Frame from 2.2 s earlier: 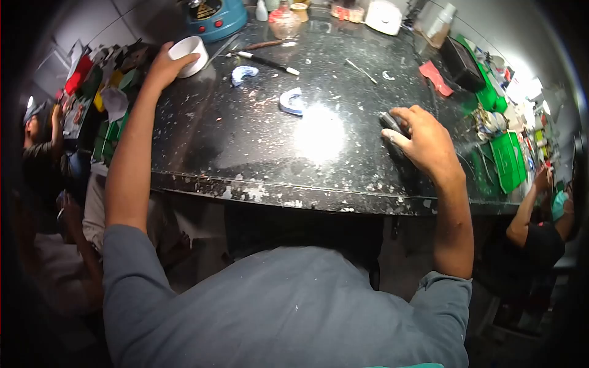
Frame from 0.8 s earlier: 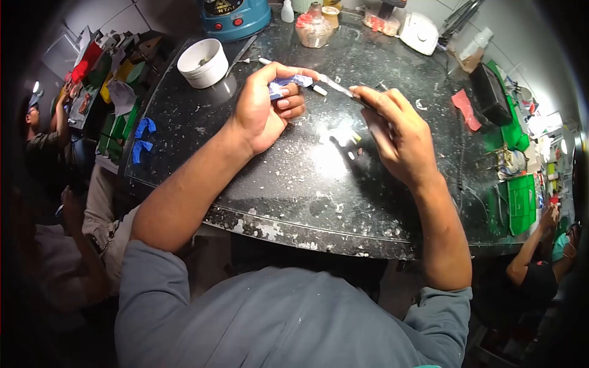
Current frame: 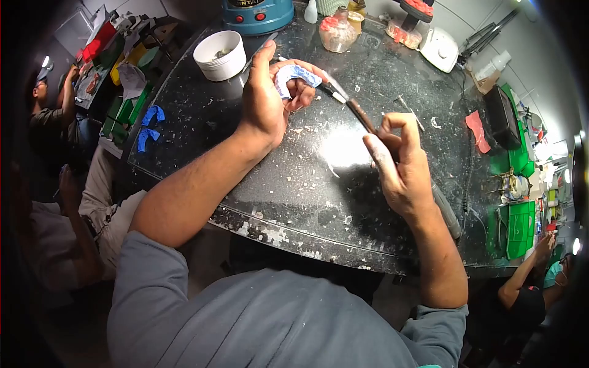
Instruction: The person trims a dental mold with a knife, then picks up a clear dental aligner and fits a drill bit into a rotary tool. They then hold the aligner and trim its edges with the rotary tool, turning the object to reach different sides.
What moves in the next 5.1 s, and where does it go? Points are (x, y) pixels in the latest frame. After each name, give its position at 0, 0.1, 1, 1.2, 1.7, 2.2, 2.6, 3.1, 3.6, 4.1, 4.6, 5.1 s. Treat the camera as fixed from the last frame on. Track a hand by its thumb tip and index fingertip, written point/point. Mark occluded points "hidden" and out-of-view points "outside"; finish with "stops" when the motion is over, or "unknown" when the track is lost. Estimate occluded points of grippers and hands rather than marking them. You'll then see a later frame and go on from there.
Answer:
blue dental mold: (294, 74) (294, 73) (293, 78) (293, 80) (294, 80) (295, 80) (299, 83) (349, 149) (362, 124) (369, 122) stops
wooden-handled knife: (355, 108) (357, 109) (344, 117) (344, 115) (342, 119) (345, 117) (369, 117) (359, 115) (403, 107) (399, 110) (394, 116) (383, 119)
left hand: (271, 41)/(318, 72) (264, 40)/(322, 77) (275, 47)/(318, 82) (274, 47)/(319, 85) (274, 45)/(321, 85) (274, 45)/(321, 85) (276, 43)/(328, 95) (339, 90)/(373, 139) (352, 106)/(393, 139) (354, 105)/(390, 126) (363, 108)/(395, 127) (356, 107)/(391, 122)
right hand: (367, 138)/(380, 130) (365, 135)/(371, 113) (358, 147)/(354, 118) (371, 149)/(364, 122) (354, 145)/(347, 124) (358, 146)/(342, 132) (378, 133)/(377, 144) (348, 160)/(355, 135) (370, 138)/(383, 112) (376, 138)/(390, 110) (379, 140)/(395, 128) (378, 140)/(388, 117)

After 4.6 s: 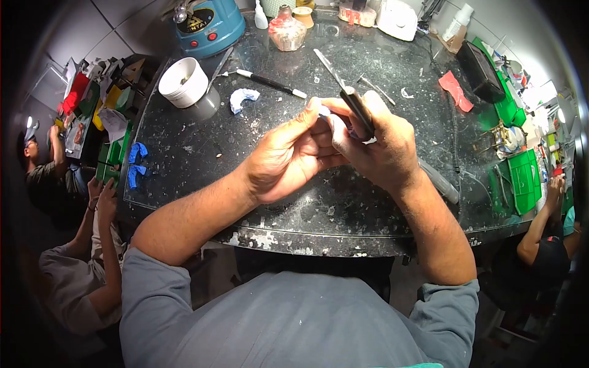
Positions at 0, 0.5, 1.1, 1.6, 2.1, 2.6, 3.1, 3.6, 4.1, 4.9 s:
blue dental mold: (326, 112) (325, 110) (340, 111) (332, 100) (330, 98) (334, 97) (305, 82) (317, 116) (311, 128) (311, 128)
blue dental mold: (242, 98) (242, 98) (242, 98) (242, 98) (242, 98) (242, 98) (242, 98) (242, 98) (248, 91) (262, 89)
wooden-handled knife: (351, 98) (340, 103) (372, 94) (377, 80) (389, 67) (384, 61) (445, 55) (394, 62) (394, 62) (309, 98)
clear dental aligner: hidden hidden hidden hidden (334, 103) (337, 98) (390, 58) (355, 100) stops
left hand: (309, 98)/(348, 107) (302, 99)/(342, 103) (315, 101)/(344, 103) (316, 104)/(329, 87) (333, 124)/(323, 83) (335, 126)/(322, 81) (299, 95)/(295, 68) (307, 103)/(303, 85) (248, 92)/(238, 89) (250, 74)/(280, 83)
right hand: (336, 125)/(347, 109) (333, 125)/(334, 99) (342, 123)/(341, 91) (345, 111)/(356, 94) (342, 113)/(374, 108) (339, 111)/(367, 106) (405, 69)/(420, 76) (374, 87)/(392, 91) (385, 76)/(384, 89) (330, 122)/(313, 86)

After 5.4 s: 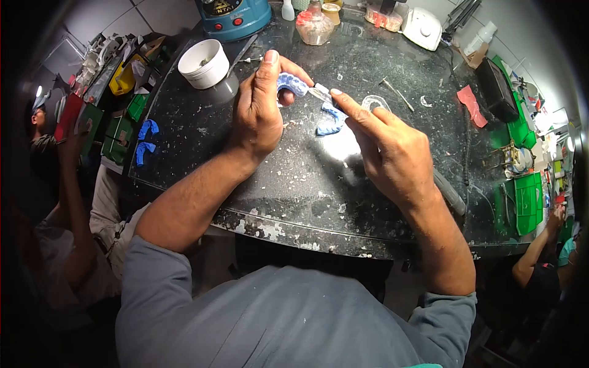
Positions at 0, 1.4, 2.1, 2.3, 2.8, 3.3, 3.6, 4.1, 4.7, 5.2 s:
blue dental mold: (291, 84) (359, 106) (359, 105) (357, 104) (364, 106) (345, 75) (328, 59) (331, 54) (325, 50) (329, 55)
wooden-handled knife: (329, 98) (365, 133) (358, 138) (358, 136) (368, 132) (416, 92) (385, 83) (375, 89) (366, 100) (369, 87)
left hand: (267, 50)/(306, 81) (327, 85)/(365, 111) (330, 92)/(366, 103) (328, 90)/(366, 102) (333, 97)/(370, 112) (313, 69)/(349, 69) (289, 60)/(330, 59) (299, 65)/(325, 50) (288, 58)/(321, 47) (294, 63)/(327, 52)
right hand: (353, 127)/(337, 94) (358, 128)/(359, 87) (360, 118)/(357, 87) (361, 115)/(357, 86) (367, 115)/(366, 89) (402, 93)/(404, 73) (394, 99)/(389, 72) (387, 110)/(378, 73) (361, 113)/(355, 88) (374, 102)/(375, 73)

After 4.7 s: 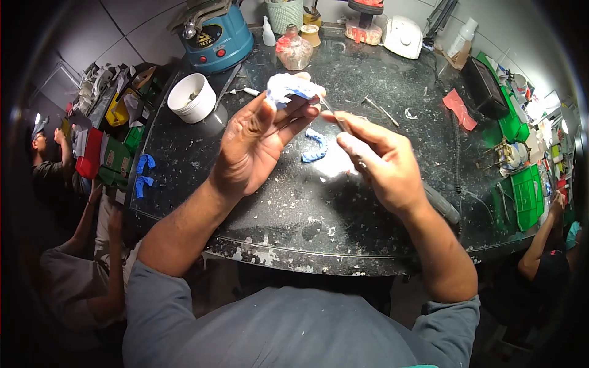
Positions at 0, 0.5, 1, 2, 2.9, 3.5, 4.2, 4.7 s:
blue dental mold: (317, 147) (317, 147) (317, 147) (317, 147) (317, 147) (317, 147) (279, 138) (271, 133)
blue dental mold: (292, 87) (295, 92) (305, 99) (319, 116) (349, 171) (268, 114) (261, 115) (256, 115)
wooden-handled knife: (342, 126) (344, 114) (345, 131) (379, 104) (428, 139) (406, 91) (443, 160) (378, 192)
clear dental aligner: hidden hidden hidden hidden (390, 119) (361, 135) stops
gray rotary tool: (442, 205) (442, 205) (442, 205) (442, 205) (442, 205) (442, 205) (442, 205) (440, 192)
left hand: (259, 99)/(296, 78) (265, 103)/(301, 82) (272, 104)/(311, 92) (285, 102)/(325, 110) (329, 165)/(351, 168) (260, 102)/(269, 107) (293, 143)/(294, 133) (300, 93)/(299, 81)
right hand: (338, 140)/(332, 115) (350, 127)/(348, 98) (348, 140)/(333, 141) (362, 132)/(373, 125) (390, 136)/(397, 121) (387, 110)/(401, 108) (449, 166)/(454, 157) (432, 210)/(437, 186)

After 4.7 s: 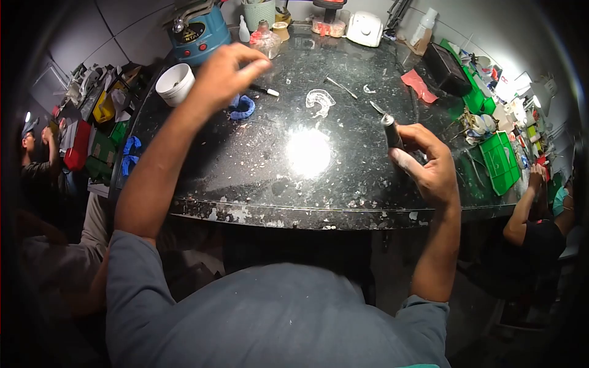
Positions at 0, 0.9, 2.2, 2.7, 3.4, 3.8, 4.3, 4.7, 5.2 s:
gray rotary tool: (393, 136) (378, 152) (335, 98) (333, 96) (311, 104) (324, 109) (328, 122) (367, 222) (389, 143)
small metal drill bit: (350, 92) (326, 81) (343, 49) (338, 55) (302, 58) (333, 61) (351, 86) (378, 271) (401, 191)
left hand: (267, 69)/(267, 61) (369, 174)/(368, 168) (327, 107)/(334, 126) (332, 110)/(333, 126) (337, 125)/(321, 134) (344, 133)/(326, 143) (344, 141)/(334, 139) (363, 195)/(369, 183) (273, 51)/(243, 33)
right hand: (389, 154)/(390, 134) (332, 86)/(335, 82) (356, 36)/(349, 24) (337, 54)/(335, 42) (338, 66)/(338, 87) (335, 101)/(344, 88) (327, 67)/(332, 76) (372, 202)/(346, 223) (383, 147)/(413, 152)

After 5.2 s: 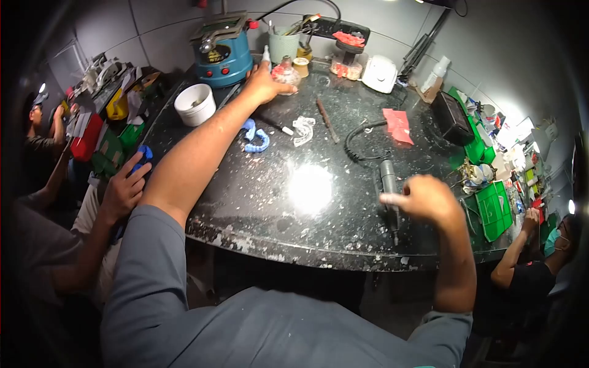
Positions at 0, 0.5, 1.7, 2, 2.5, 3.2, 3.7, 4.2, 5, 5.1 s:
gray rotary tool: (390, 193) (375, 207) (375, 207) (375, 207) (375, 207) (375, 207) (397, 196) (386, 131) (425, 141) (432, 135)
small metal drill bit: (396, 238) (358, 225) (358, 225) (358, 225) (358, 225) (358, 225) (395, 231) (358, 124) (396, 108) (403, 103)
wax-stained glass spirit lamp: (284, 75) (238, 69) (72, 175) (72, 183) hidden hidden hidden hidden hidden hidden
wax-covered black-topped stand: (348, 55) (348, 54) (138, 109) (99, 129) (74, 149) (46, 163) hidden hidden hidden hidden
left hand: (292, 87)/(266, 64) (240, 81)/(237, 64) (72, 182)/(65, 168) (67, 182)/(58, 176) (119, 158)/(93, 155) (76, 171)/(81, 144) (148, 172)/(102, 153) (81, 54)/(79, 35) (301, 120)/(315, 108) (297, 135)/(316, 121)
right hand: (385, 197)/(411, 202) (334, 48)/(360, 32) (118, 125)/(131, 55) (75, 151)/(93, 90) (55, 183)/(74, 123) (280, 138)/(295, 133) (393, 189)/(399, 210) (400, 118)/(382, 116) (405, 113)/(404, 106) (414, 109)/(412, 104)

